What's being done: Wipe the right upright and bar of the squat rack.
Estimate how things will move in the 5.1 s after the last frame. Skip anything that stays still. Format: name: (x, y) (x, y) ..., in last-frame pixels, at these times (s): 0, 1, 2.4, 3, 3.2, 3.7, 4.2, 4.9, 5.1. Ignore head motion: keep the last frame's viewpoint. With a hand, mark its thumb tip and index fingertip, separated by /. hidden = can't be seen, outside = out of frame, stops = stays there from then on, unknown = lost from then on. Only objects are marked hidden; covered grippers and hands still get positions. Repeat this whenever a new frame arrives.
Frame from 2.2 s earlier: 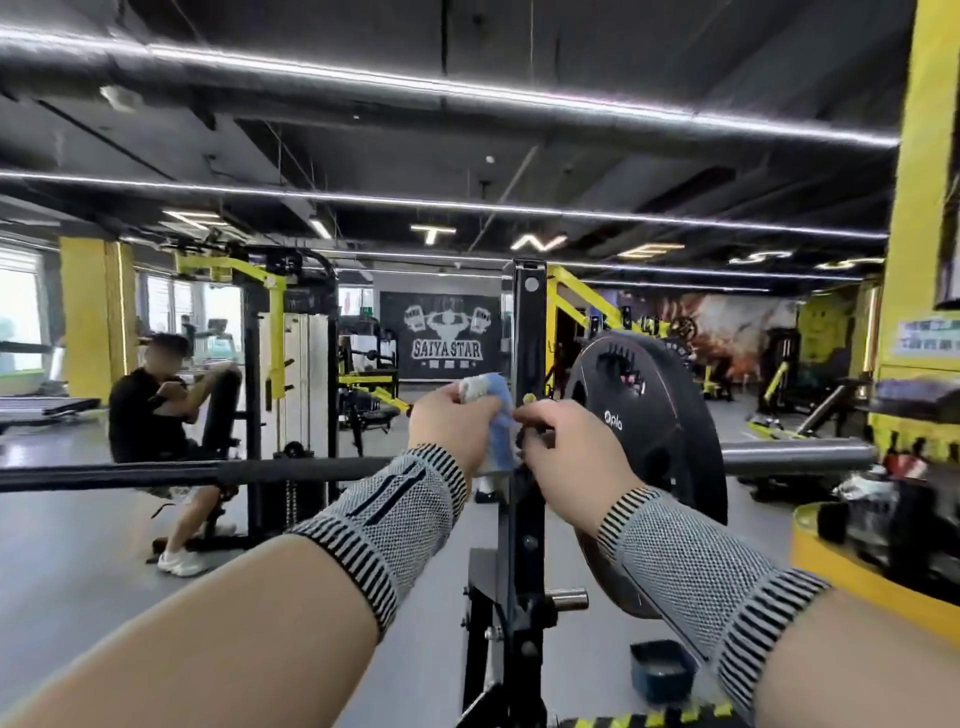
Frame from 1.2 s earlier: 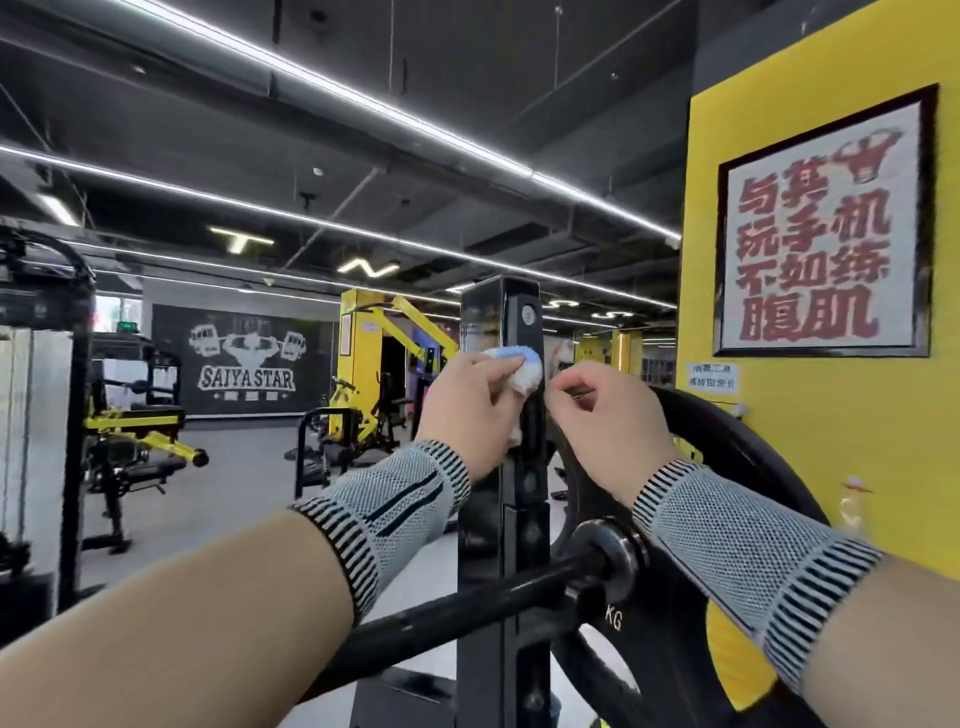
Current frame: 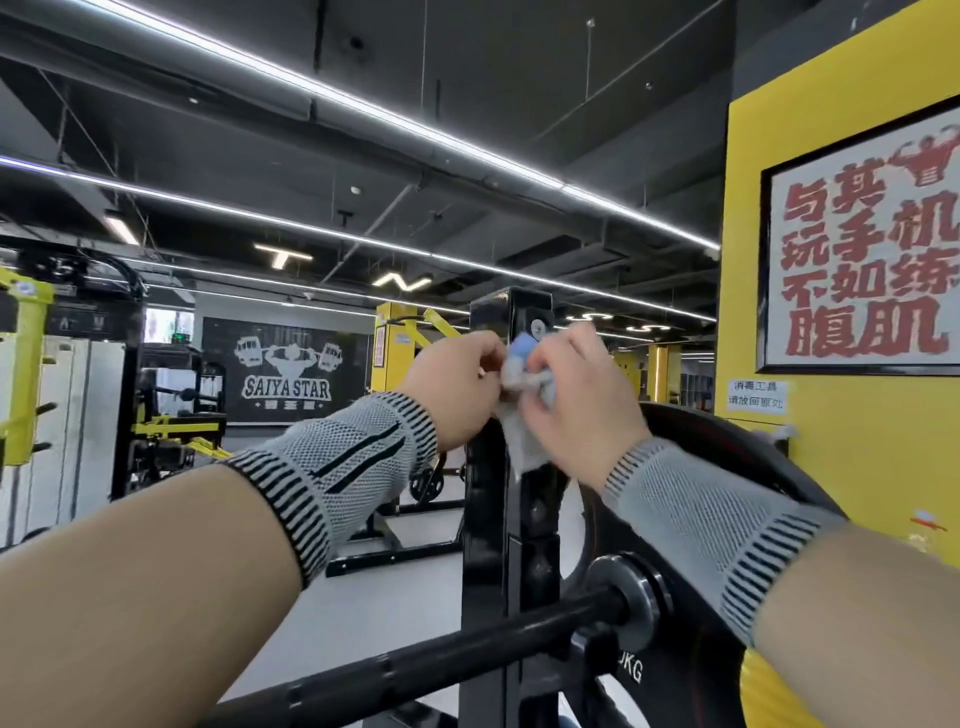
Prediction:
white and blue cleaning cloth: (523, 393) (528, 524) (530, 528) (549, 388) (547, 322) (542, 491) (561, 548) (563, 609) (588, 607)
left hand: (499, 366)/(516, 367) (492, 453)/(516, 388) (476, 479)/(498, 460) (527, 425)/(510, 338) (529, 426)/(512, 342) (499, 494)/(515, 421) (496, 508)/(513, 440) (503, 630)/(530, 612) (528, 668)/(550, 616)
right hand: (520, 375)/(531, 366) (546, 512)/(536, 498) (542, 514)/(541, 512) (568, 381)/(555, 370) (570, 306)/(559, 295) (561, 458)/(551, 461) (585, 518)/(582, 536) (570, 595)/(569, 613) (630, 617)/(595, 596)

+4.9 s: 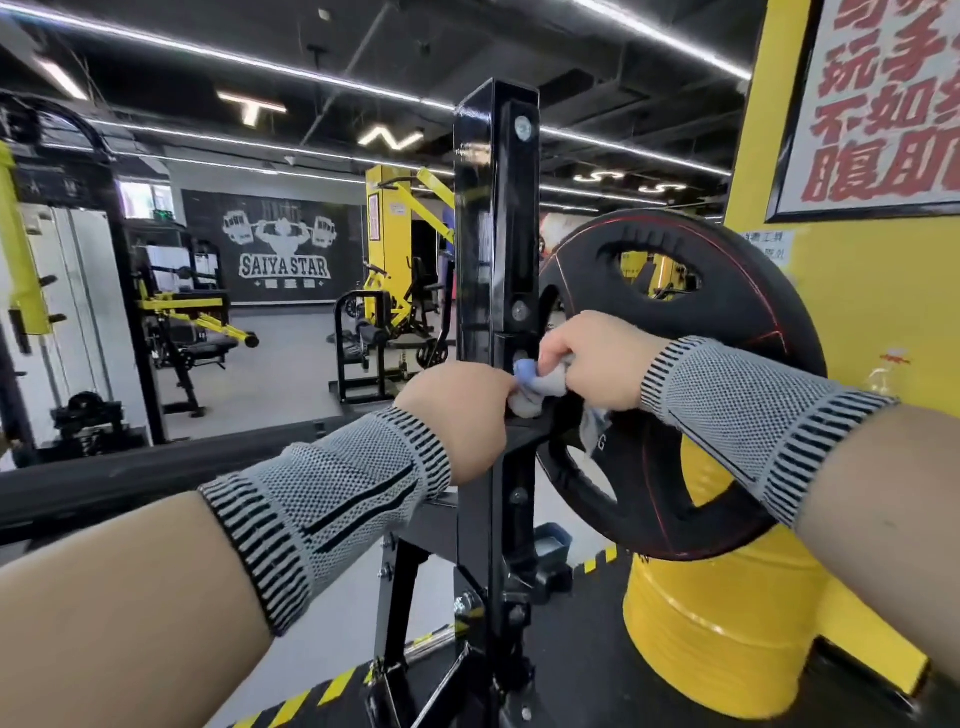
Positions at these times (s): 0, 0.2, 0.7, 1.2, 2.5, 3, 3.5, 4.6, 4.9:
white and blue cleaning cloth: (540, 384) (562, 388) (519, 496) (543, 536) (469, 589) (476, 666) (469, 643) (480, 663) (531, 655)
left hand: (488, 399)/(512, 392) (508, 423)/(529, 393) (465, 516)/(503, 473) (465, 535)/(491, 514) (460, 593)/(461, 580) (471, 673)/(480, 671) (469, 646)/(471, 646) (474, 674)/(483, 671) (510, 676)/(532, 655)
right hand: (546, 374)/(544, 387) (597, 393)/(569, 380) (546, 488)/(527, 483) (561, 527)/(556, 525) (541, 644)/(515, 641) (504, 648)/(520, 613) (526, 653)/(523, 611) (553, 704)/(538, 687) (528, 661)/(533, 655)

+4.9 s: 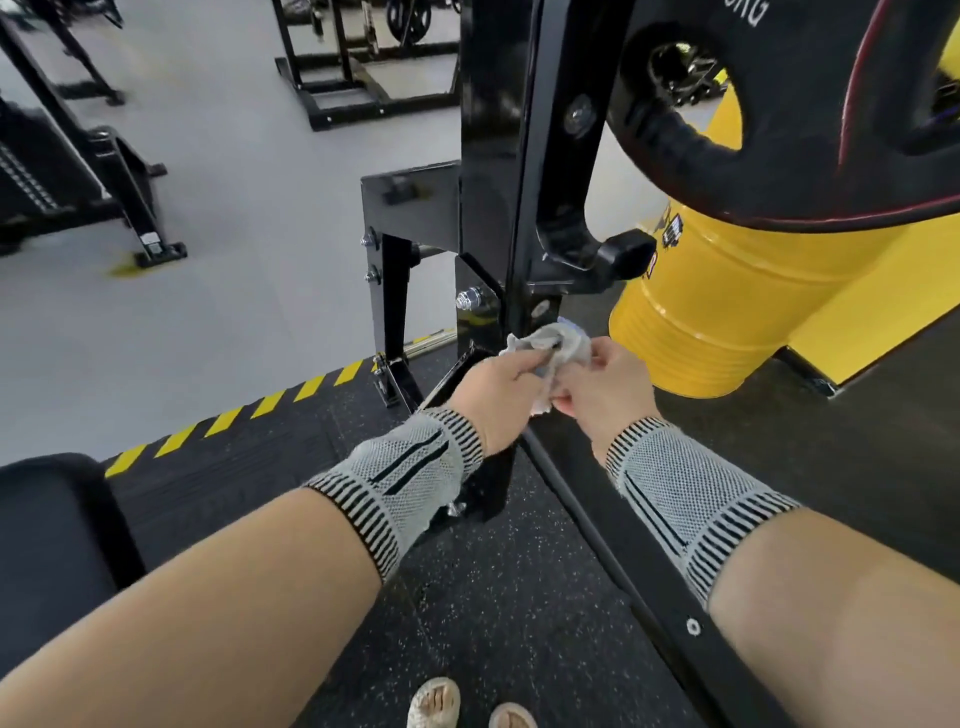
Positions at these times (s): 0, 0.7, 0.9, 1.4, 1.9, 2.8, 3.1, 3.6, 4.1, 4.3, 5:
white and blue cleaning cloth: (552, 354) (454, 347) (452, 363) (406, 436) (388, 460) (366, 417) (323, 500) (395, 403) (411, 517) (429, 562) (437, 561)
left hand: (527, 374)/(553, 354) (436, 337)/(448, 337) (437, 365)/(436, 381) (393, 423)/(399, 436) (338, 472)/(370, 450) (307, 507)/(331, 463) (293, 523)/(309, 472) (340, 478)/(367, 428) (392, 529)/(416, 517) (414, 576)/(432, 558) (428, 568)/(442, 576)
right hand: (549, 360)/(554, 354) (511, 392)/(488, 381) (495, 402)/(473, 400) (421, 454)/(423, 433) (376, 471)/(384, 470) (382, 428)/(381, 420) (341, 495)/(339, 486) (408, 405)/(410, 394) (424, 520)/(427, 513) (439, 564)/(442, 558) (441, 572)/(443, 557)

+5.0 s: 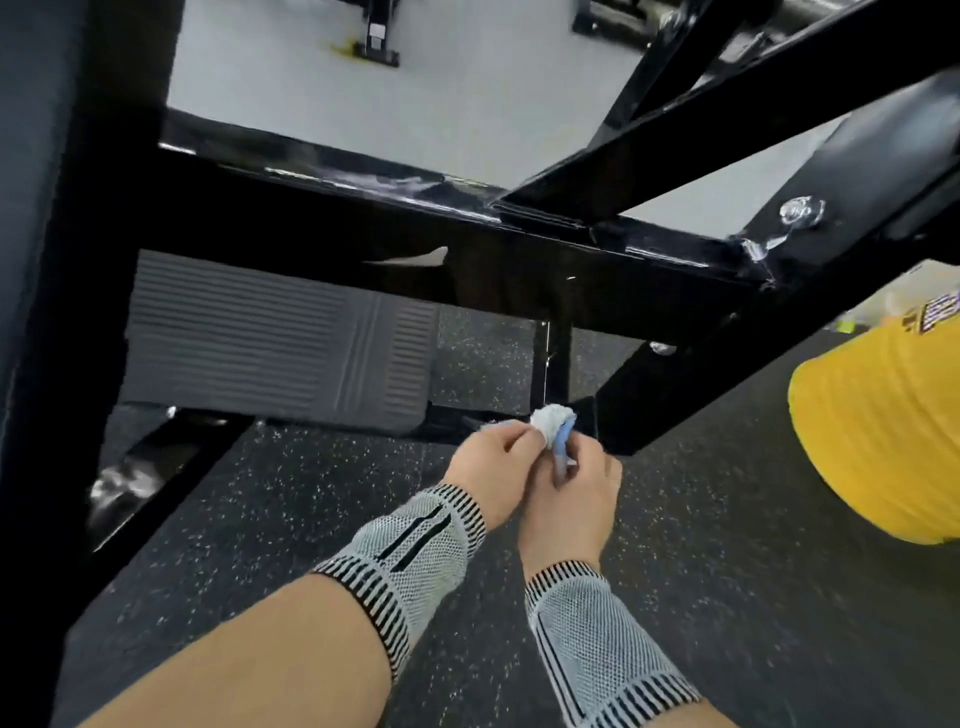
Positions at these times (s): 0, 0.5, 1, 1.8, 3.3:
white and blue cleaning cloth: (554, 431) (617, 390) (592, 437) (542, 417) (709, 370)
left hand: (539, 429)/(552, 453) (620, 405)/(628, 405) (589, 427)/(595, 448) (507, 420)/(533, 426) (669, 399)/(701, 409)
right hand: (546, 451)/(556, 436) (645, 428)/(641, 421) (627, 443)/(607, 442) (529, 445)/(536, 416) (719, 398)/(709, 371)

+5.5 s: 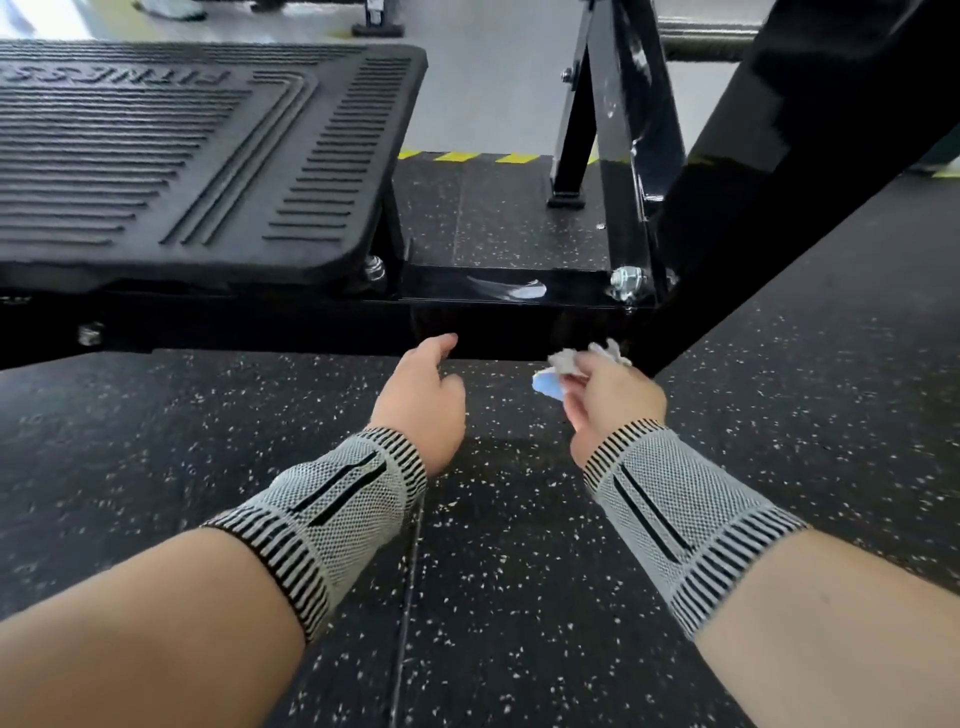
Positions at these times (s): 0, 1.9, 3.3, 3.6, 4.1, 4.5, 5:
white and blue cleaning cloth: (570, 369) outside hidden hidden hidden hidden outside
left hand: (445, 371)/(448, 326) outside unknown
right hand: (579, 357)/(577, 359) outside unknown

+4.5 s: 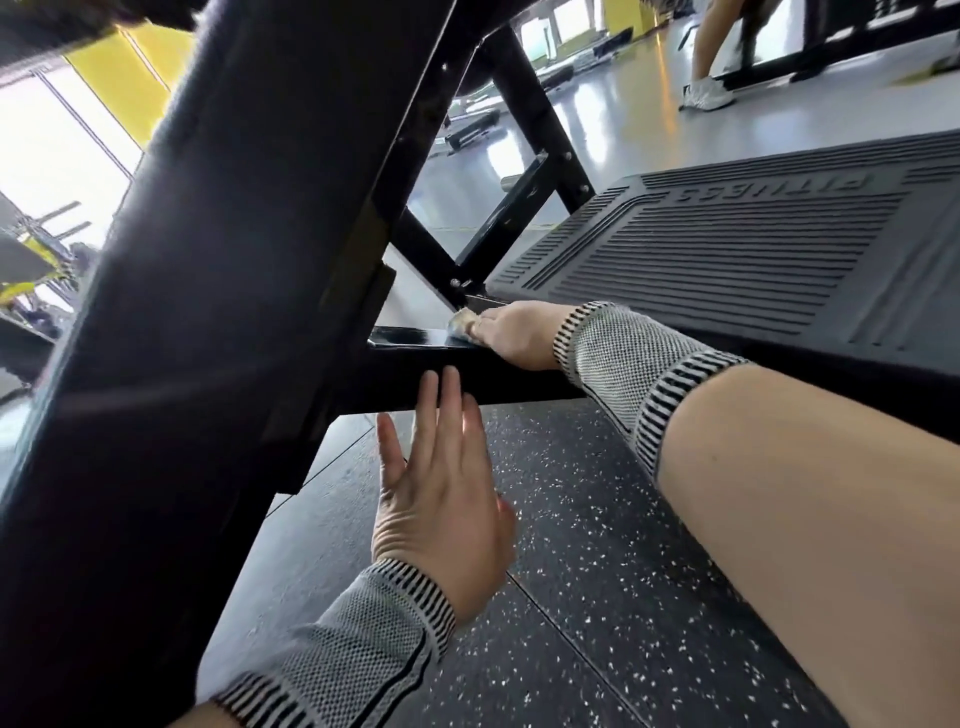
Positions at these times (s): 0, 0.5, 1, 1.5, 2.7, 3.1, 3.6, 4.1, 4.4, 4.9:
white and blue cleaning cloth: (463, 329) (484, 332) (511, 329) (592, 327) (581, 331) (483, 341) (510, 332) (518, 345) (609, 355) (535, 354)
left hand: (498, 490)/(454, 392) (524, 455)/(496, 354) (565, 416)/(547, 321) (567, 416)/(560, 330) (562, 412)/(554, 340) (527, 483)/(509, 372) (496, 478)/(474, 383) (511, 481)/(490, 384) (527, 473)/(509, 380) (527, 506)/(494, 399)

